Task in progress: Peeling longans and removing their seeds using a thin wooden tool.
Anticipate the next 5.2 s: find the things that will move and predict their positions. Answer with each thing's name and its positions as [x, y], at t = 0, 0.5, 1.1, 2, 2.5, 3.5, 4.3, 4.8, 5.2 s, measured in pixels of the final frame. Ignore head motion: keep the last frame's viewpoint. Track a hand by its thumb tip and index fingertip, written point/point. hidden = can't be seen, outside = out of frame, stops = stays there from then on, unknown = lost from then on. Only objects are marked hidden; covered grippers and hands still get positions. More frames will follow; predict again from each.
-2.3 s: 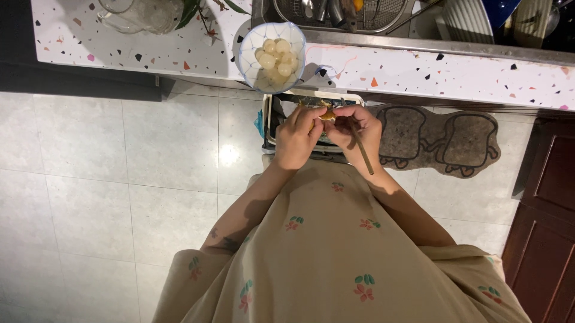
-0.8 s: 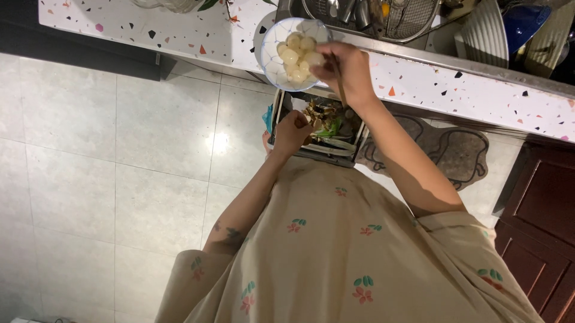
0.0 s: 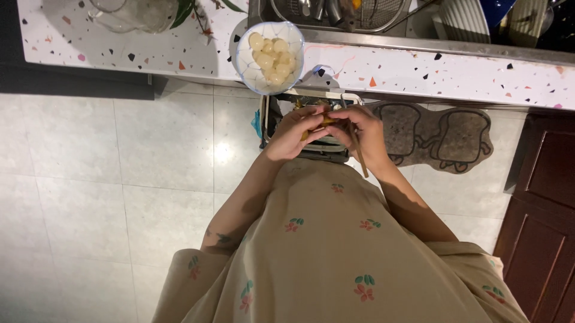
thin wooden tool with metal tip: [357, 144] [422, 175] [415, 200] [423, 185] [411, 171] [423, 141] [425, 132] [405, 152] [398, 158]
longan: [327, 118] [337, 130] [340, 144] [343, 141] [343, 132] [353, 125] [344, 125] [351, 122] [338, 122]
brown unpeeled longan: [305, 135] [317, 131] [317, 143] [320, 140] [321, 133] [334, 125] [331, 123] [329, 123] [320, 122]
left hand: [316, 114]/[325, 111] [327, 137]/[339, 114] [340, 157]/[342, 129] [344, 151]/[347, 131] [344, 141]/[347, 122] [351, 127]/[357, 116] [342, 128]/[350, 119] [350, 133]/[351, 113] [331, 124]/[339, 107]
right hand: [330, 129]/[332, 114] [386, 137]/[396, 126] [363, 161]/[380, 162] [366, 157]/[379, 161] [361, 147]/[370, 150] [376, 134]/[387, 134] [387, 142]/[395, 141] [362, 134]/[365, 126] [364, 136]/[364, 124]

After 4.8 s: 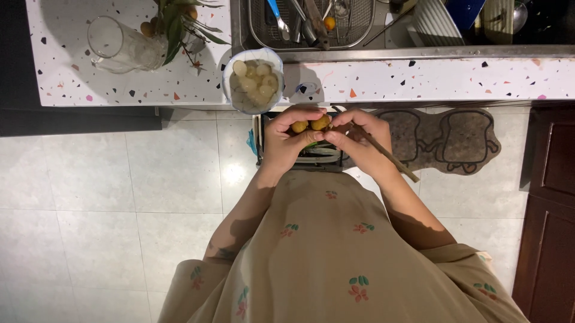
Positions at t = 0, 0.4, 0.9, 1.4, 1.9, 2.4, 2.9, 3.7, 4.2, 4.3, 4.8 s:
thin wooden tool with metal tip: [376, 144] [371, 151] [380, 162] [367, 176] [366, 160] [383, 155] [380, 163] [378, 159] [372, 169] stops
longan: [320, 122] [306, 124] [315, 132] [317, 136] [312, 134] [317, 138] [318, 138] [311, 134] [313, 138] [315, 139] [316, 133]
brown unpeeled longan: [299, 126] [289, 126] [293, 135] [296, 140] [290, 136] [295, 139] [295, 140] [286, 134] [289, 137] stops
left hand: [321, 133]/[318, 114] [299, 126]/[305, 109] [317, 144]/[313, 122] [317, 146]/[315, 130] [302, 137]/[311, 119] [316, 150]/[317, 127] [316, 147]/[318, 128] [303, 135]/[309, 113] [306, 135]/[313, 127] [307, 137]/[314, 129] [319, 145]/[311, 123]
right hand: [332, 132]/[334, 124] [336, 134]/[334, 122] [324, 136]/[326, 126] [325, 137]/[331, 136] [329, 142]/[326, 126] [326, 139]/[327, 131] [329, 139]/[329, 133] [334, 128]/[329, 118] [325, 137]/[325, 130] [325, 138]/[326, 131] [329, 133]/[335, 130]

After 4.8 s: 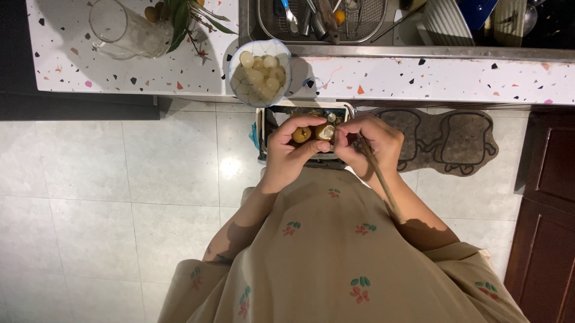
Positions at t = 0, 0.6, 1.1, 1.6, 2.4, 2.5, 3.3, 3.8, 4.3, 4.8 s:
thin wooden tool with metal tip: [377, 173] [390, 166] [391, 167] [383, 175] [388, 180] [390, 174] [374, 181] [380, 175] [382, 167] [389, 182]
left hand: [327, 144]/[320, 122] [317, 140]/[319, 121] [320, 140]/[328, 123] [320, 147]/[321, 121] [321, 148]/[323, 123] [319, 150]/[321, 130] [328, 148]/[322, 127] [328, 151]/[328, 128] [314, 140]/[317, 115] [321, 153]/[316, 128]
right hand: [338, 131]/[344, 130] [337, 134]/[335, 126] [344, 133]/[346, 132] [337, 135]/[337, 122] [341, 139]/[345, 136] [344, 137]/[348, 134] [331, 138]/[333, 129] [345, 134]/[350, 132] [344, 132]/[339, 119] [351, 160]/[365, 158]

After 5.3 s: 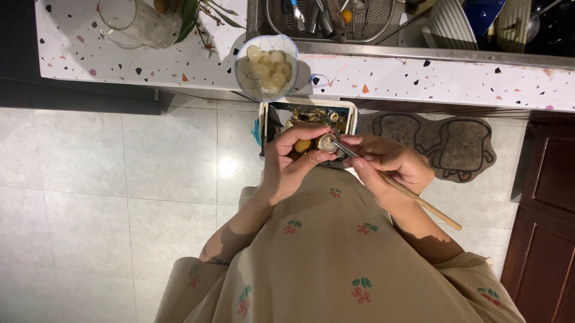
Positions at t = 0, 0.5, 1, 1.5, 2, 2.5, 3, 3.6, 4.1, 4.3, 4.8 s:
thin wooden tool with metal tip: [395, 184] [395, 173] [391, 168] [393, 166] [383, 168] [378, 172] [380, 171] [380, 164] [378, 163] [388, 156] [368, 170]
longan: [326, 143] [326, 139] [329, 138] [328, 134] [330, 127] [328, 129] [324, 134] [330, 123] [325, 121] [328, 124] [325, 118]
brown unpeeled longan: [303, 144] [304, 141] [307, 136] [308, 135] [311, 130] [309, 130] [304, 128] [309, 121] [306, 120] [307, 123] [303, 118]
left hand: [326, 153]/[327, 131] [327, 151]/[327, 128] [327, 146]/[334, 126] [328, 145]/[322, 126] [336, 142]/[334, 116] [322, 139]/[326, 115] [320, 140]/[328, 124] [325, 127]/[335, 113] [322, 124]/[330, 111] [327, 131]/[330, 112] [325, 124]/[329, 108]
right hand: [355, 160]/[371, 165] [355, 154]/[367, 158] [352, 152]/[364, 155] [355, 147]/[368, 149] [354, 143]/[364, 149] [352, 154]/[360, 153] [343, 154]/[355, 156] [341, 143]/[352, 147] [345, 142]/[354, 143] [353, 138]/[361, 143] [341, 143]/[351, 149]

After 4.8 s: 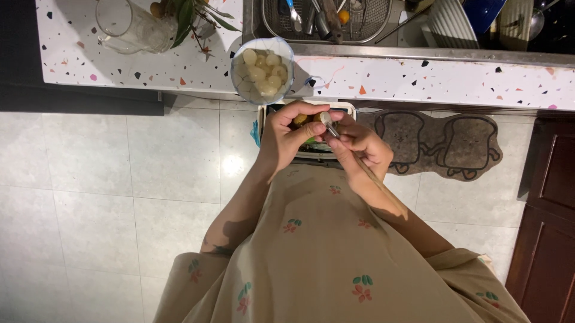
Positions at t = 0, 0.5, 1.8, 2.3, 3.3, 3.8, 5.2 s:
thin wooden tool with metal tip: [366, 170] [372, 159] [380, 135] [383, 148] [387, 138] [388, 141] [375, 148]
longan: [323, 118] [319, 125] [323, 114] [324, 124] [320, 141] [321, 140] [307, 133]
brown unpeeled longan: [300, 118] [300, 121] [306, 120] [308, 126] [303, 136] [305, 140] [288, 134]
left hand: [322, 124]/[326, 108] [314, 122]/[324, 115] [327, 130]/[329, 103] [326, 135]/[333, 111] [320, 153]/[328, 134] [323, 150]/[328, 130] [309, 146]/[314, 121]
right hand: [338, 142]/[348, 149] [339, 138]/[350, 141] [346, 121]/[356, 127] [343, 133]/[351, 135] [342, 142]/[356, 141] [342, 141]/[361, 144] [340, 139]/[349, 141]

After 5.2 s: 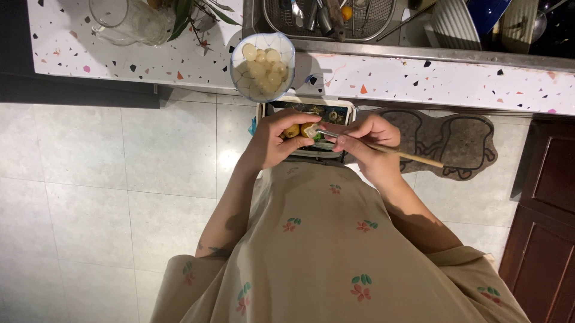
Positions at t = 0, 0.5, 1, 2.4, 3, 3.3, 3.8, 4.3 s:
thin wooden tool with metal tip: [379, 148] [379, 143] [380, 135] [382, 140] [376, 142] [375, 148] [385, 140] [381, 143]
longan: [310, 131] [317, 134] [321, 124] [319, 134] [316, 134] [319, 121] [315, 131] [314, 132]
brown unpeeled longan: [291, 131] [302, 132] [304, 127] [302, 130] [299, 132] [302, 123] stops
left hand: [312, 143]/[317, 118] [319, 148]/[328, 124] [325, 132]/[329, 112] [318, 141]/[321, 128] [318, 148]/[321, 130] [324, 141]/[327, 112] [317, 143]/[321, 124] [316, 142]/[320, 126]
right hand: [343, 138]/[353, 140] [339, 140]/[348, 140] [350, 120]/[359, 126] [350, 136]/[368, 139] [339, 140]/[351, 140] [340, 132]/[347, 136] [344, 133]/[357, 138] [343, 136]/[355, 142]

